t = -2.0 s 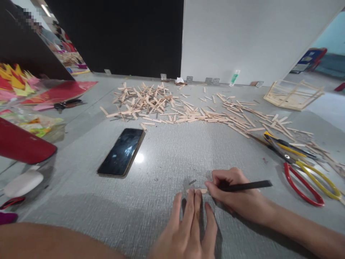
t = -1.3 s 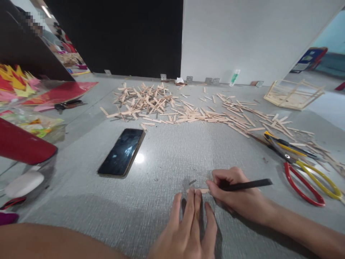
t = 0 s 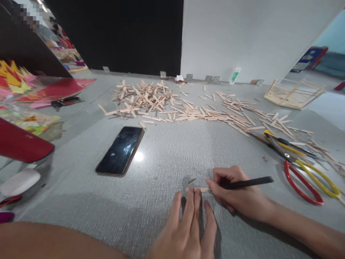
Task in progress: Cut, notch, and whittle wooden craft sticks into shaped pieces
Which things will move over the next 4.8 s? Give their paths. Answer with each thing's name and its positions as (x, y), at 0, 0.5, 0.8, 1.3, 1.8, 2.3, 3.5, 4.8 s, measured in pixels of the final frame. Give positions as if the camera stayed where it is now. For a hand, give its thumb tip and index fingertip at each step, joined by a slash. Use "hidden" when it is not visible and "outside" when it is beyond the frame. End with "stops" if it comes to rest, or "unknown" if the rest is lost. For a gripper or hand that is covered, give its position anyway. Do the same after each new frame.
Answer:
left hand: (208, 233)/(208, 206) (212, 233)/(209, 206) (208, 232)/(208, 206) (205, 226)/(208, 205) (207, 231)/(208, 206) (210, 233)/(209, 205) (208, 229)/(209, 206) (209, 231)/(209, 207)
right hand: (204, 185)/(223, 196) (205, 183)/(224, 196) stops

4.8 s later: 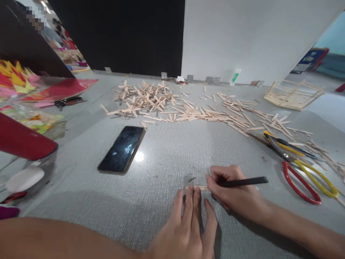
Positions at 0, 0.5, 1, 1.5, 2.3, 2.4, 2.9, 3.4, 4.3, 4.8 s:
black pen: (240, 183) (238, 179) (236, 181) (241, 177) (255, 177) (256, 178) (255, 176) (244, 177) (256, 180) (240, 177)
wooden craft stick: (202, 188) (202, 188) (202, 188) (202, 188) (207, 189) (208, 189) (206, 182) (201, 182) (205, 184) (201, 183)
left hand: (208, 228)/(208, 205) (209, 225)/(209, 203) (211, 229)/(209, 206) (209, 227)/(209, 204) (196, 193)/(203, 193) (197, 192)/(203, 190) (195, 188)/(203, 183) (216, 226)/(209, 197) (196, 192)/(202, 186) (214, 220)/(205, 196)
right hand: (205, 179)/(222, 192) (202, 176)/(216, 191) (201, 177)/(217, 191) (205, 175)/(219, 190) (213, 165)/(228, 183) (213, 165)/(228, 184) (212, 165)/(226, 182) (205, 171)/(217, 184) (214, 161)/(219, 174) (201, 177)/(214, 189)

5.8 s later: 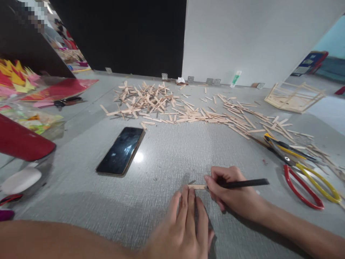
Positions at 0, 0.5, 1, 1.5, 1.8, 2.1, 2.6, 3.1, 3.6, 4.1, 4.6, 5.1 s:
black pen: (240, 184) (239, 183) (238, 184) (237, 184) (245, 166) (245, 166) (242, 184) (242, 184) (241, 183) (241, 183) stops
left hand: (212, 223)/(201, 200) (212, 223)/(201, 200) (213, 225)/(201, 200) (215, 226)/(202, 200) (214, 226)/(202, 201) (211, 232)/(206, 220) (214, 228)/(206, 200) (214, 226)/(206, 199) (214, 226)/(206, 199) (214, 224)/(205, 198) (213, 227)/(206, 199) (213, 227)/(205, 199)
right hand: (201, 180)/(216, 196) (200, 181)/(216, 195) (201, 180)/(217, 196) (200, 184)/(217, 197) (212, 162)/(222, 178) (213, 160)/(222, 173) (203, 183)/(222, 194) (204, 178)/(220, 192) (205, 180)/(223, 195) (204, 179)/(221, 194) stops

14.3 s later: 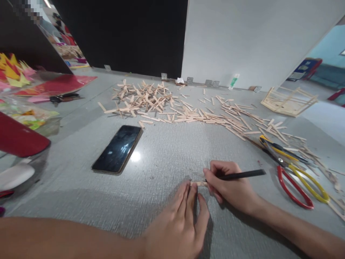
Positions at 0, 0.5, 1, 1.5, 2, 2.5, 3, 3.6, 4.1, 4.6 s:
black pen: (237, 176) (230, 175) (230, 176) (234, 175) (229, 175) (229, 177) (231, 174) (230, 176) stops

